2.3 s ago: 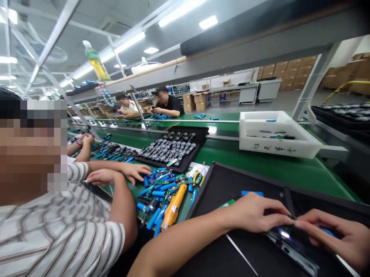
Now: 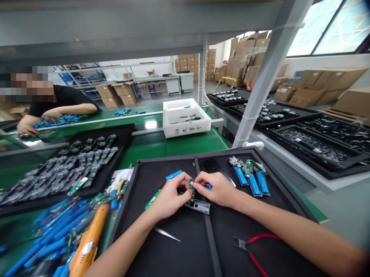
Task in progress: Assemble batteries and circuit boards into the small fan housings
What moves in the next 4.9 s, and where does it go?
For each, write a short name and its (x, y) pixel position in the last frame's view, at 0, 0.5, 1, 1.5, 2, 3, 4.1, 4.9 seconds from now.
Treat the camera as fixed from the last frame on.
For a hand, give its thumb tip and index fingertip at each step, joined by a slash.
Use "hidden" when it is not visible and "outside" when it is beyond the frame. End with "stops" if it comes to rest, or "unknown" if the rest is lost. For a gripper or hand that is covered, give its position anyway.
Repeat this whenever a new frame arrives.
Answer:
right hand: (195, 186)/(196, 186) (195, 186)/(196, 186) (195, 187)/(195, 188) (196, 183)/(195, 180) (196, 186)/(190, 177) stops

